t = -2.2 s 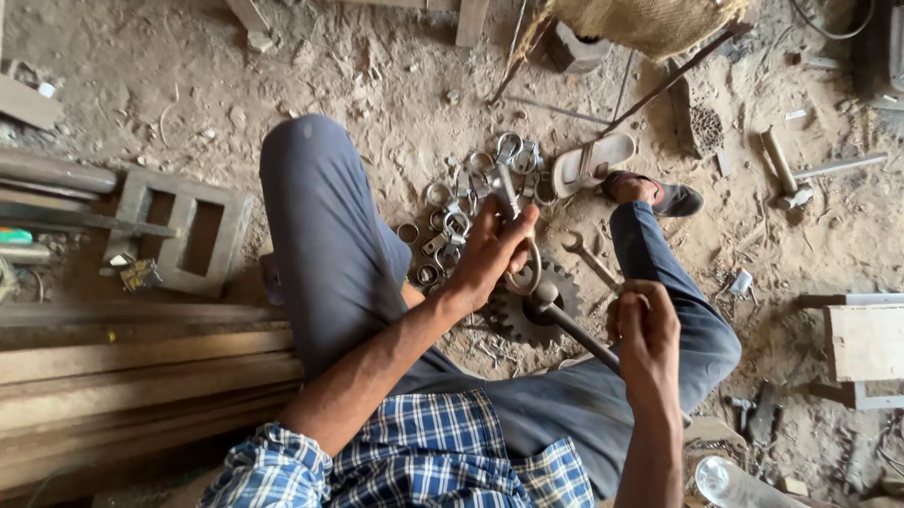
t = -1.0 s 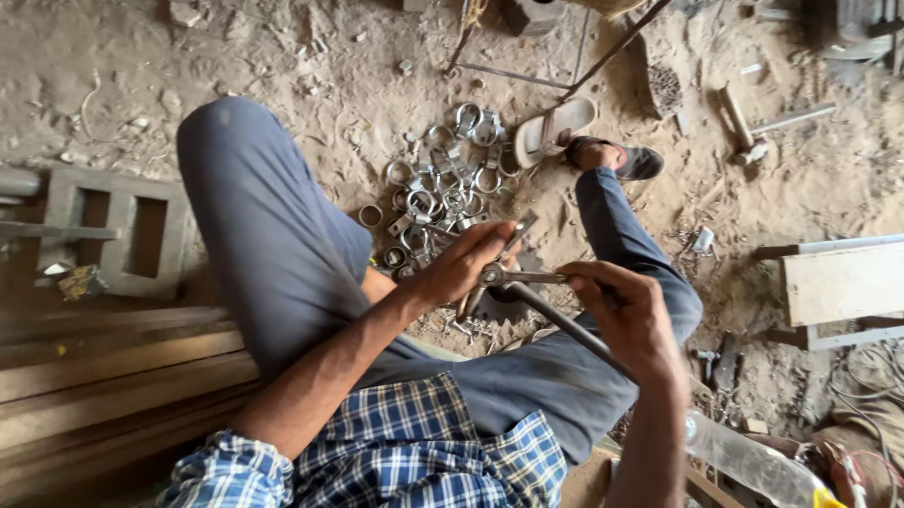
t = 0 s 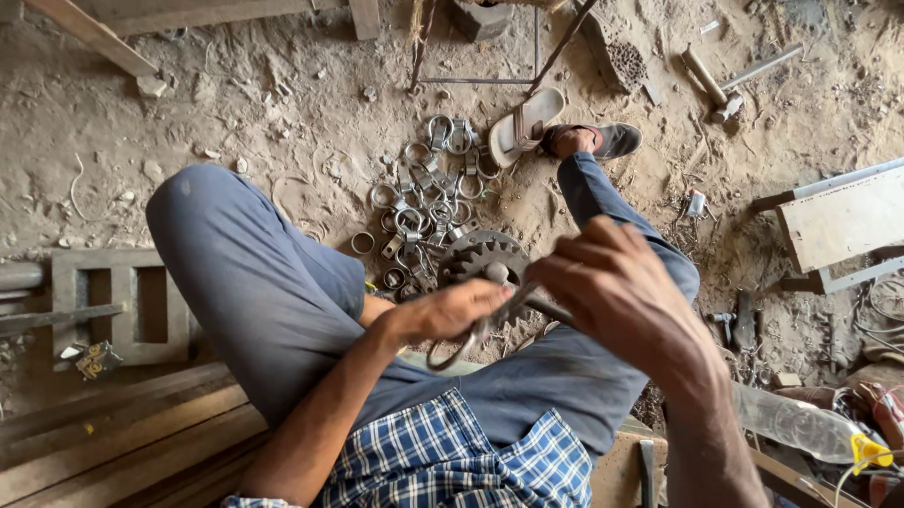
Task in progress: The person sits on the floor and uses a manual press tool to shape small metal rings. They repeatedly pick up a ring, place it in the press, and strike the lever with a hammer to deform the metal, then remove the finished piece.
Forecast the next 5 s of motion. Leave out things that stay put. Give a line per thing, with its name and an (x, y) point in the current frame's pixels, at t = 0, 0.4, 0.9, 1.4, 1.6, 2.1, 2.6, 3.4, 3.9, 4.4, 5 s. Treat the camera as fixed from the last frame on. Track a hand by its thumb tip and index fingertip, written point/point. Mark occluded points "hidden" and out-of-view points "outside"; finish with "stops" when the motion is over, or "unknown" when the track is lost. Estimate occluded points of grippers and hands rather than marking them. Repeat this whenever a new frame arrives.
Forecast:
metal ring shackle with flat strap: (473, 333) (468, 223) (472, 226) (464, 212) (468, 216) (468, 228) (433, 244) (405, 210) (375, 216) (340, 210) outside
open-ended steel wrench: (520, 299) (561, 236) (515, 259) (512, 257) (506, 259) (508, 259) hidden hidden hidden outside (671, 336)
left hand: (507, 297)/(507, 319) (482, 247)/(480, 228) (481, 233)/(469, 203) (482, 225)/(469, 217) (473, 229)/(465, 195) (463, 223)/(462, 196) (415, 233)/(438, 263) (388, 191)/(395, 192) (368, 214)/(366, 209) (335, 200)/(335, 201) outside
right hand: (540, 296)/(532, 278) (606, 241)/(599, 237) (538, 265)/(538, 260) (530, 269)/(547, 255) (525, 274)/(543, 260) (525, 270)/(530, 245) (607, 360)/(610, 343) outside outside (734, 471)/(715, 456) outside

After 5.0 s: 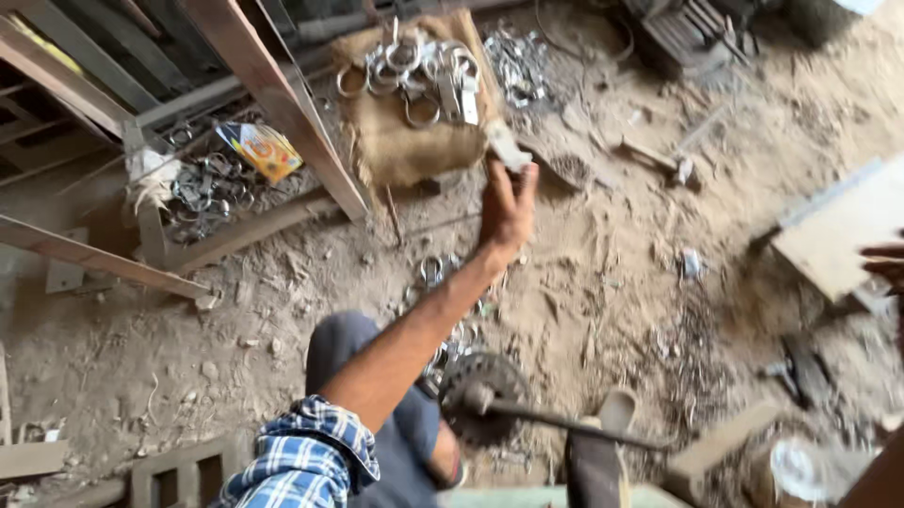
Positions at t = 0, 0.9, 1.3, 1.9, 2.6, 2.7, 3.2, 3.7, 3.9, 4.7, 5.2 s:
metal ring shackle with flat strap: (507, 148) (275, 376) outside outside (396, 351) (383, 336) (408, 334) (418, 341) (405, 358) (462, 382) (451, 360)
open-ended steel wrench: (590, 465) (483, 250) hidden hidden (446, 331) (439, 330) (382, 321) (394, 329) (395, 341) (470, 322) (460, 341)
left hand: (532, 153)/(511, 139) (309, 357)/(282, 340) outside outside (391, 345)/(412, 349) (393, 340)/(398, 336) (424, 344)/(395, 324) (436, 348)/(418, 348) (410, 353)/(414, 354) (447, 375)/(468, 366) (461, 385)/(459, 362)
right hand: (899, 235)/(862, 236) (510, 281)/(490, 254) (497, 385)/(477, 348) (484, 368)/(459, 354) (483, 336)/(472, 333) (471, 319)/(453, 312) (453, 348)/(435, 334) (456, 350)/(444, 338) (459, 366)/(446, 351) (514, 364)/(508, 313) (493, 374)/(492, 359)

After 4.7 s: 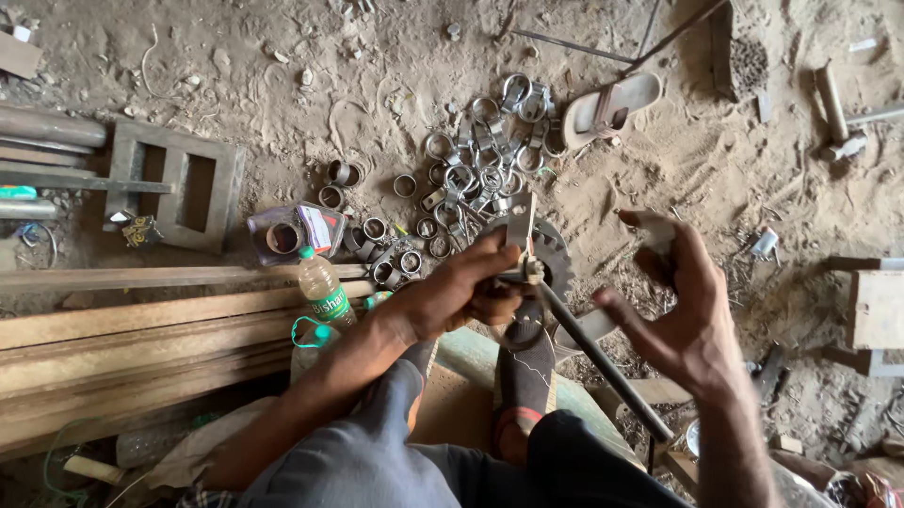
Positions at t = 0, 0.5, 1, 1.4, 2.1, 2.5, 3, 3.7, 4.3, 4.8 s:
metal ring shackle with flat strap: (523, 265) (530, 241) (441, 187) (450, 192) (446, 196) (473, 200) (497, 230) (493, 238) (502, 249) (513, 247)
open-ended steel wrench: (661, 257) (607, 256) (547, 243) (548, 258) (557, 249) stops
left hand: (514, 251)/(534, 251) (530, 275)/(537, 247) (451, 198)/(449, 182) (460, 205)/(457, 189) (456, 204)/(456, 187) (477, 212)/(483, 199) (497, 249)/(503, 220) (493, 262)/(492, 216) (493, 261)/(501, 236) (514, 261)/(524, 228)
right hand: (609, 293)/(638, 234) (565, 280)/(570, 263) (578, 272)/(565, 246) (560, 273)/(563, 260) (538, 350)/(544, 349) (724, 290)/(720, 266) (527, 247)/(530, 235) (520, 264)/(522, 254) (521, 255)/(527, 259) (532, 271)/(528, 271)

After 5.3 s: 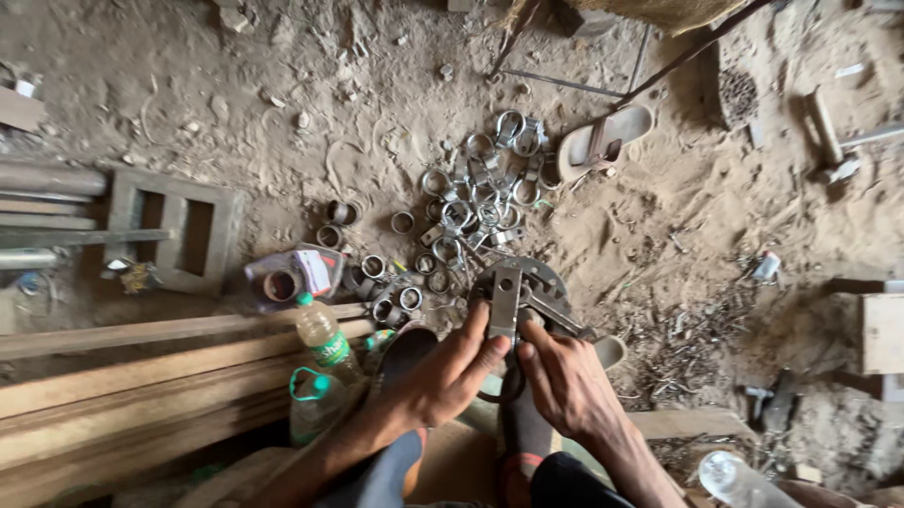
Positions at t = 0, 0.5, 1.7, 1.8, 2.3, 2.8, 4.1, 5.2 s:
metal ring shackle with flat strap: (503, 317) (499, 306) (503, 300) (498, 297) (493, 310) (484, 294) (489, 375) (481, 328)
left hand: (506, 338)/(514, 292) (499, 315)/(518, 285) (514, 333)/(513, 301) (509, 329)/(510, 294) (498, 333)/(502, 290) (485, 317)/(489, 310) (499, 342)/(487, 375) (471, 301)/(487, 314)
right hand: (523, 345)/(524, 342) (519, 336)/(528, 321) (537, 321)/(543, 322) (534, 319)/(533, 309) (524, 332)/(522, 319) (553, 297)/(548, 307) (568, 354)/(571, 339) (539, 331)/(550, 322)

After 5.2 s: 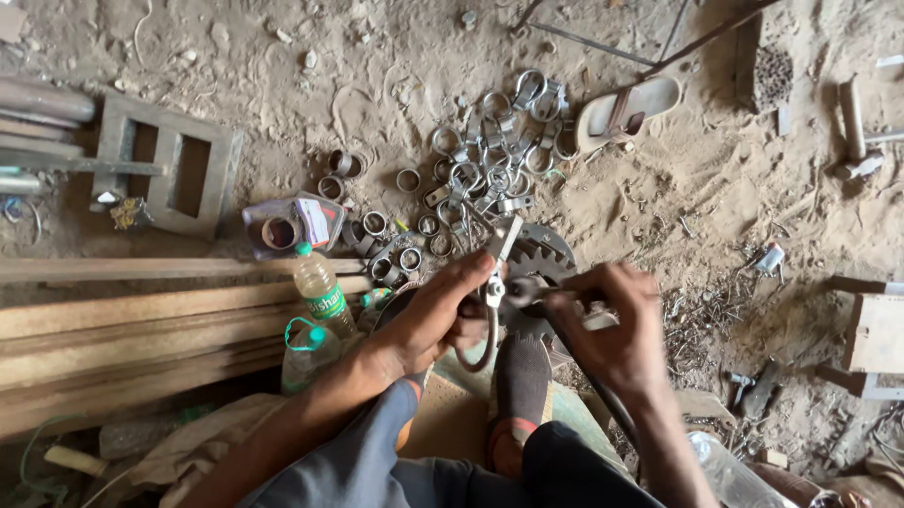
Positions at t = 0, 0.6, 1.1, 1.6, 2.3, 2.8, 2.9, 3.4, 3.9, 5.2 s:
metal ring shackle with flat strap: (493, 292) (505, 374) (510, 359) (496, 310) (537, 313) (481, 257) (477, 251) (449, 281) (465, 251) (501, 259)
left hand: (486, 263)/(500, 278) (517, 344)/(487, 373) (521, 339)/(526, 354) (495, 291)/(520, 287) (537, 327)/(562, 294) (491, 288)/(496, 250) (473, 288)/(490, 243) (442, 273)/(464, 225) (487, 267)/(473, 227) (481, 253)/(486, 241)
right hand: (551, 300)/(564, 291) (558, 359)/(562, 326) (548, 356)/(558, 318) (530, 323)/(558, 305) (622, 271)/(617, 284) (582, 276)/(575, 266) (574, 277)/(567, 268) (539, 284)/(547, 263) (548, 287)/(551, 254) (567, 272)/(526, 273)

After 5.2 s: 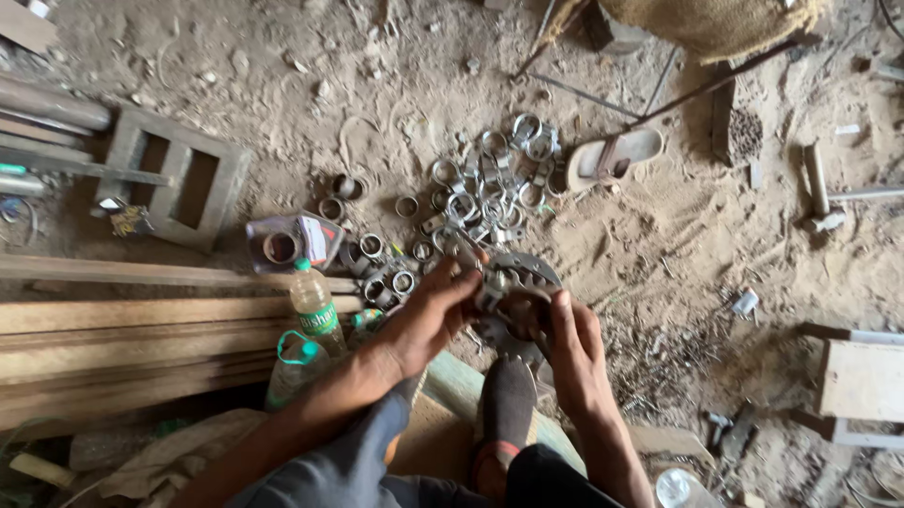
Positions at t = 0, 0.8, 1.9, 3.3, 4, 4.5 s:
metal ring shackle with flat strap: (496, 285) (507, 292) (528, 309) outside outside hidden
left hand: (477, 278)/(482, 268) (488, 289)/(474, 247) (519, 324)/(520, 297) (416, 263)/(428, 255) (419, 264)/(429, 257) (446, 273)/(457, 265)
right hand: (557, 300)/(518, 300) (546, 309)/(545, 295) (545, 302)/(542, 282) outside outside (675, 10)/outside

